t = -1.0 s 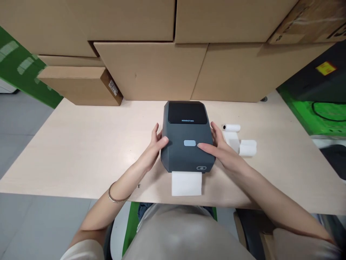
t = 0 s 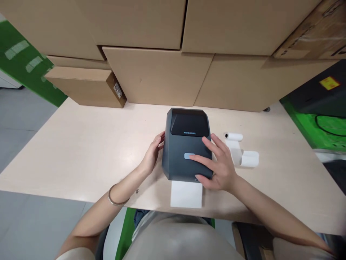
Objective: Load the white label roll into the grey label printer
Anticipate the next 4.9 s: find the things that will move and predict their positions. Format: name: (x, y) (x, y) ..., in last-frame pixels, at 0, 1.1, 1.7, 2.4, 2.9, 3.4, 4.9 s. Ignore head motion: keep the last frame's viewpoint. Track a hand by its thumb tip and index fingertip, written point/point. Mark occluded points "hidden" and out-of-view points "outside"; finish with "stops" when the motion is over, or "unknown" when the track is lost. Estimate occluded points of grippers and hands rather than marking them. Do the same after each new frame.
grey label printer's hinged lid: (188, 144) hidden (199, 73) stops
wide white label roll: (185, 134) (185, 134) (185, 134) (228, 122) (218, 130) stops
narrow white paper roll with black core: (234, 136) (234, 136) (234, 136) (234, 136) (234, 136) (224, 144) (185, 137)
left hand: (160, 134)/(171, 131) (170, 142)/(171, 131) (169, 142)/(172, 132) (168, 142)/(171, 130) (167, 142)/(171, 131) (168, 142)/(171, 132) (174, 142)/(168, 130)

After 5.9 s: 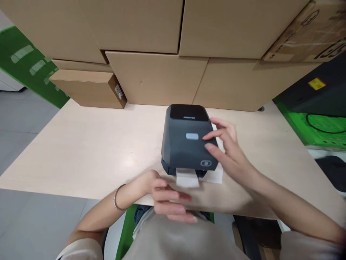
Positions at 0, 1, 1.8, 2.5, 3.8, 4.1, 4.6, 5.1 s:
grey label printer's hinged lid: (190, 136) (186, 142) (190, 135) (193, 76) stops
wide white label roll: (212, 125) (212, 125) (212, 125) (212, 125) (212, 125) (210, 127) (183, 132) (181, 132)
narrow white paper roll with black core: hidden hidden hidden (182, 135) hidden hidden hidden (228, 131)
left hand: (180, 194)/(189, 176) (163, 135)/(166, 129) (158, 132)/(165, 130) (175, 139)/(169, 130) (167, 139)/(172, 130) stops
right hand: (206, 142)/(202, 138) (194, 159)/(200, 138) (204, 158)/(195, 154) (200, 65)/(213, 27) unknown

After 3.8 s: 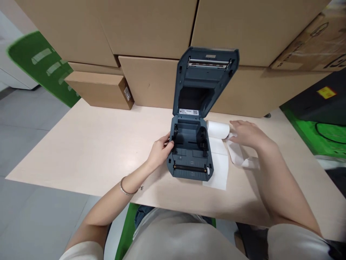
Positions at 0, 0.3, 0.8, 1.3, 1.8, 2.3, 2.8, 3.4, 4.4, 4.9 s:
grey label printer's hinged lid: (203, 81) (203, 81) (203, 81) (203, 81) (203, 81) (197, 116) (193, 143) (192, 145) (192, 145) (195, 142)
wide white label roll: (218, 130) (217, 131) (191, 135) stops
left hand: (173, 141)/(178, 132) (173, 141)/(178, 134) (173, 141)/(177, 133) (173, 141)/(177, 133) (175, 142)/(175, 132) (164, 129)/(178, 133) (178, 146)/(161, 126) (180, 152)/(163, 125) (174, 132)/(171, 125) unknown

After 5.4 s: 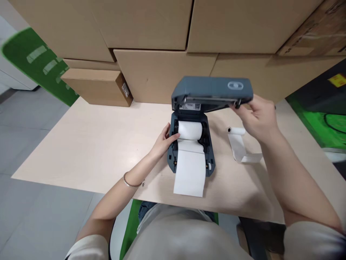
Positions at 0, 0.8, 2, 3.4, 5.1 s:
grey label printer's hinged lid: (208, 92) (203, 71) (203, 71) (203, 71) (193, 139)
wide white label roll: (190, 130) (188, 130) (221, 126) stops
narrow white paper roll with black core: (237, 131) (237, 131) (239, 129) (185, 133) hidden
left hand: (178, 133)/(176, 121) (174, 138)/(178, 132) (175, 138)/(180, 132) (176, 138)/(180, 127) (193, 175)/(209, 154)
right hand: (229, 104)/(223, 102) (189, 138)/(186, 128) (233, 134)/(232, 124) (204, 164)/(191, 161) (201, 145)/(213, 119)

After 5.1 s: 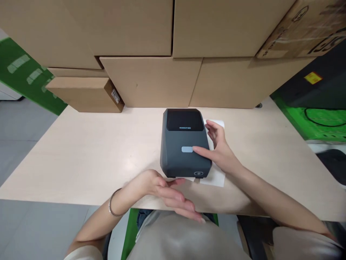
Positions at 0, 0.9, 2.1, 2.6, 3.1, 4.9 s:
grey label printer's hinged lid: (185, 142) (185, 142) (185, 135) (196, 94) (197, 104) (188, 77)
left hand: (187, 178)/(201, 157) (182, 193)/(192, 161) (169, 170)/(171, 141) (164, 150)/(173, 138) (173, 152)/(177, 146) (171, 150)/(169, 150)
right hand: (193, 147)/(203, 122) (196, 150)/(196, 131) unknown

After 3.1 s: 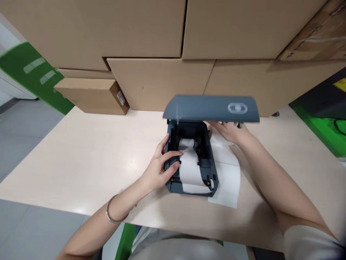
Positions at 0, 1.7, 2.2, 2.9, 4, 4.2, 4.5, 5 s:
grey label printer's hinged lid: (208, 109) (200, 77) stops
wide white label roll: (219, 134) (219, 134) (212, 135) (197, 135) (188, 141) stops
narrow white paper roll with black core: (187, 143) hidden hidden hidden (232, 136) stops
left hand: (178, 162)/(183, 155) (175, 159)/(173, 158) (175, 159)/(173, 158) (174, 159)/(173, 157) (171, 157)/(175, 145) (168, 149)/(164, 133) (184, 169)/(166, 134) (185, 173)/(166, 134)

